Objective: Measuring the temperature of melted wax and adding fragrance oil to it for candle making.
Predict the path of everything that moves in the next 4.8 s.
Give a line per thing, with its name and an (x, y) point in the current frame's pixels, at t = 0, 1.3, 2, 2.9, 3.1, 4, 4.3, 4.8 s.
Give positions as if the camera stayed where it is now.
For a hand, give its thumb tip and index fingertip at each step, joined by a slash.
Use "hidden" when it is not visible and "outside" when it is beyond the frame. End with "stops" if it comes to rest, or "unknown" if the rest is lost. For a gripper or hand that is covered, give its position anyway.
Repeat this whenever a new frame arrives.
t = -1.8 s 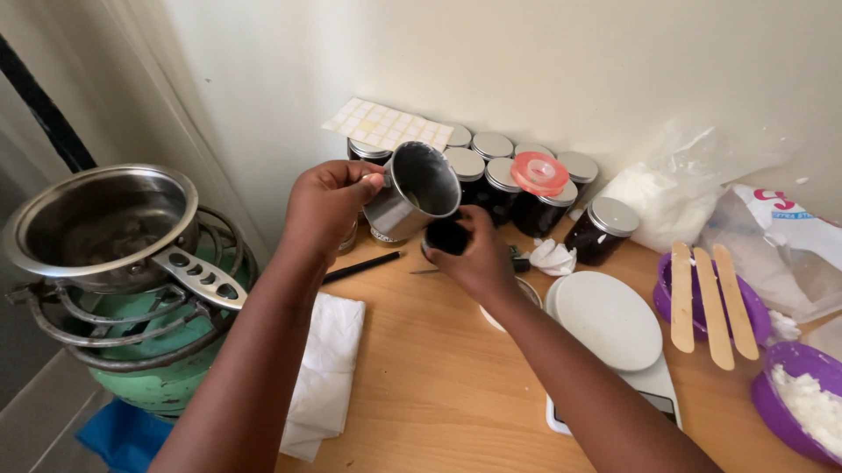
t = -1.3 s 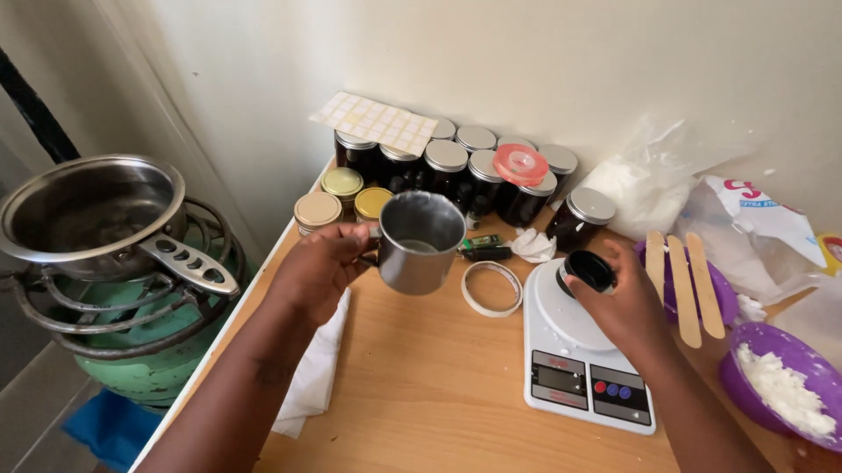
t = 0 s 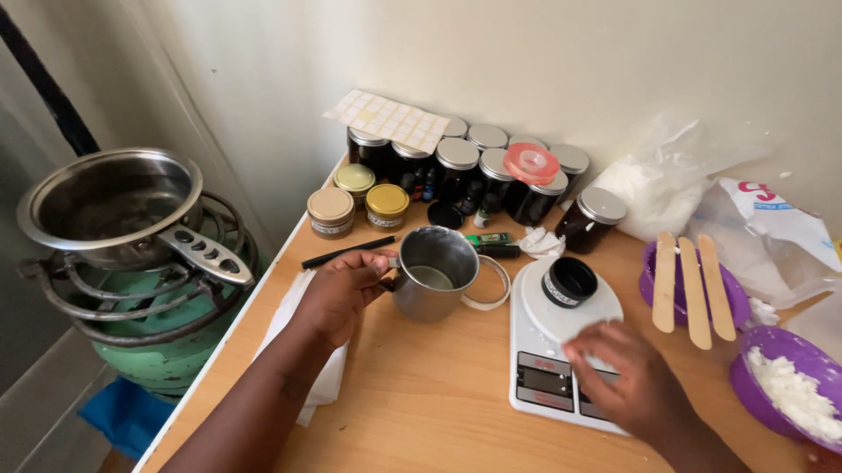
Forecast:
steel mug with handle: (434, 273) (436, 278) (437, 280) (436, 281) (436, 280) (471, 261) (496, 250) (543, 238)
small open black tin with label: (568, 282) (568, 282) (587, 289) stops
left hand: (386, 262)/(390, 264) (388, 266)/(390, 269) (389, 268)/(395, 269) (388, 268)/(388, 275) (389, 268)/(389, 274) (422, 243)/(419, 253) (457, 228)/(455, 235) (519, 208)/(517, 211)
right hand: (572, 353)/(568, 350) (600, 296)/(601, 268) (582, 303)/(581, 252) (687, 250)/(679, 230) (683, 249)/(675, 231) (608, 347)/(624, 311) (581, 330)/(631, 282) (579, 314)/(630, 265)

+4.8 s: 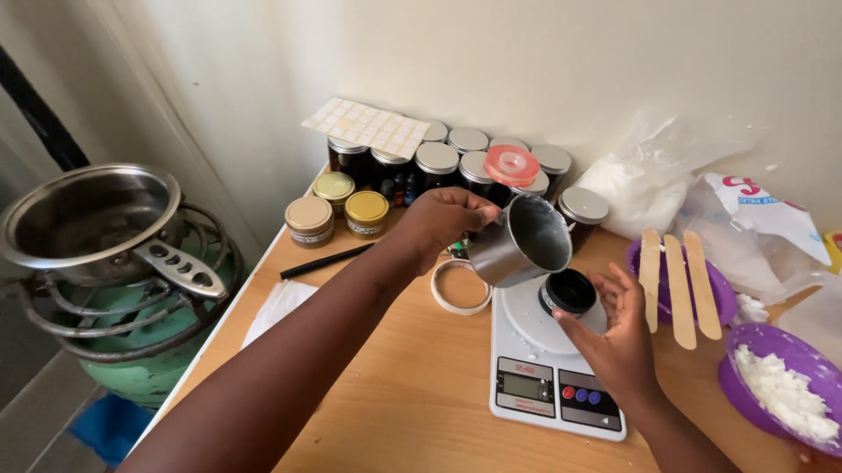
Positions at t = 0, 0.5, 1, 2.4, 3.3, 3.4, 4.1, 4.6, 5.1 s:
steel mug with handle: (521, 242) (530, 241) (536, 235) (565, 240) (572, 244) (574, 244) (580, 241) (585, 237) (597, 230)
left hand: (496, 212)/(494, 214) (520, 212)/(513, 216) (529, 203)/(519, 211) (562, 211)/(556, 218) (570, 216)/(564, 220) (571, 217)/(564, 220) (575, 214)/(572, 220) (579, 220)/(578, 226) (590, 236)/(591, 239)

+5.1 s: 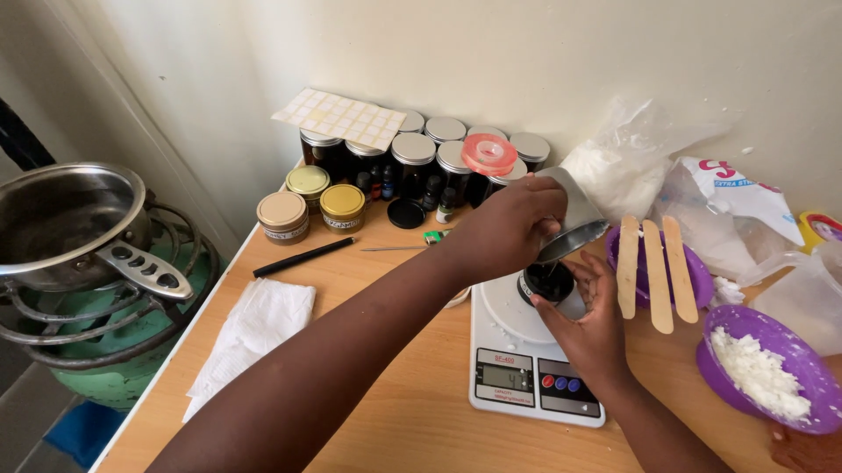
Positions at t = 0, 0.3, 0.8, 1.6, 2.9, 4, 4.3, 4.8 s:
steel mug with handle: (568, 217) (575, 213) (587, 223) (613, 211) (591, 232) (591, 235) (592, 237) (585, 231)
left hand: (562, 223)/(563, 227) (568, 246)/(566, 238) (574, 260)/(581, 247) (574, 234)/(593, 244) (565, 259)/(567, 265) (565, 261)/(563, 268) (568, 265)/(567, 271) (564, 261)/(560, 266)
right hand: (532, 300)/(584, 255) (534, 300)/(585, 255) (532, 298)/(587, 254) (533, 300)/(588, 252) (554, 293)/(585, 262) (562, 296)/(582, 265) stops

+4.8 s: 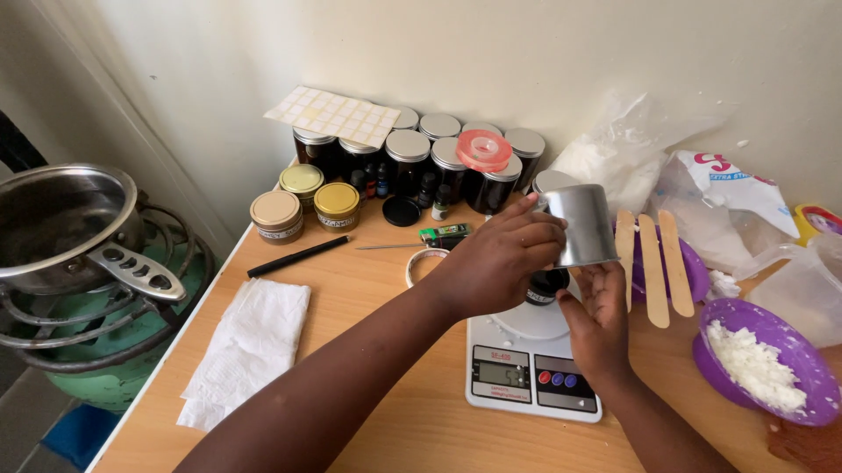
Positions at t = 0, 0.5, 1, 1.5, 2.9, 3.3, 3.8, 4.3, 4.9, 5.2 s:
steel mug with handle: (579, 226) (551, 218) (537, 218) (537, 222) (391, 232) (361, 245) (364, 250) stops
left hand: (558, 257)/(554, 262) (543, 243)/(532, 244) (529, 234)/(517, 237) (526, 232)/(518, 234) (343, 230)/(341, 237) (312, 246)/(314, 250) (315, 250)/(315, 255) (315, 254)/(315, 255) (314, 255)/(312, 255) (316, 253)/(310, 260)
right hand: (558, 291)/(585, 247) (555, 296)/(597, 244) (554, 297)/(593, 245) (564, 287)/(595, 246) (580, 306)/(593, 264) (586, 329)/(583, 299) (619, 338)/(597, 338) (617, 345)/(596, 351) (615, 339)/(596, 341) (610, 340)/(591, 338)

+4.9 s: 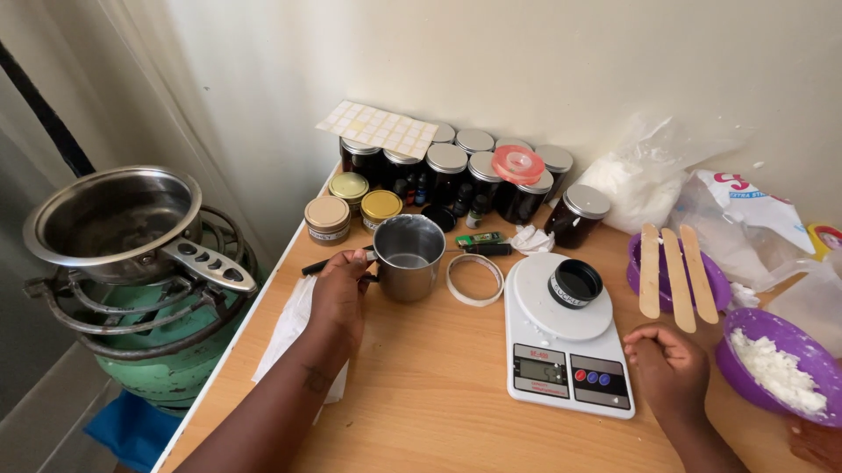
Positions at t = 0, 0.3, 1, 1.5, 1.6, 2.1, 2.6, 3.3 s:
steel mug with handle: (408, 256) (408, 257) (410, 258) (411, 256) (410, 258) (408, 258) (395, 239) (360, 222)
left hand: (363, 256)/(362, 255) (364, 254)/(361, 260) (365, 254)/(366, 257) (367, 253)/(368, 256) (367, 253)/(369, 256) (368, 256)/(366, 260) (347, 241)/(352, 241) (312, 227)/(319, 228)
right hand: (643, 342)/(625, 343) (638, 343)/(620, 340) (639, 344)/(619, 339) (638, 345)/(617, 338) (638, 345)/(617, 339) (640, 345)/(618, 338) (592, 302)/(621, 263) (563, 298)/(602, 255)

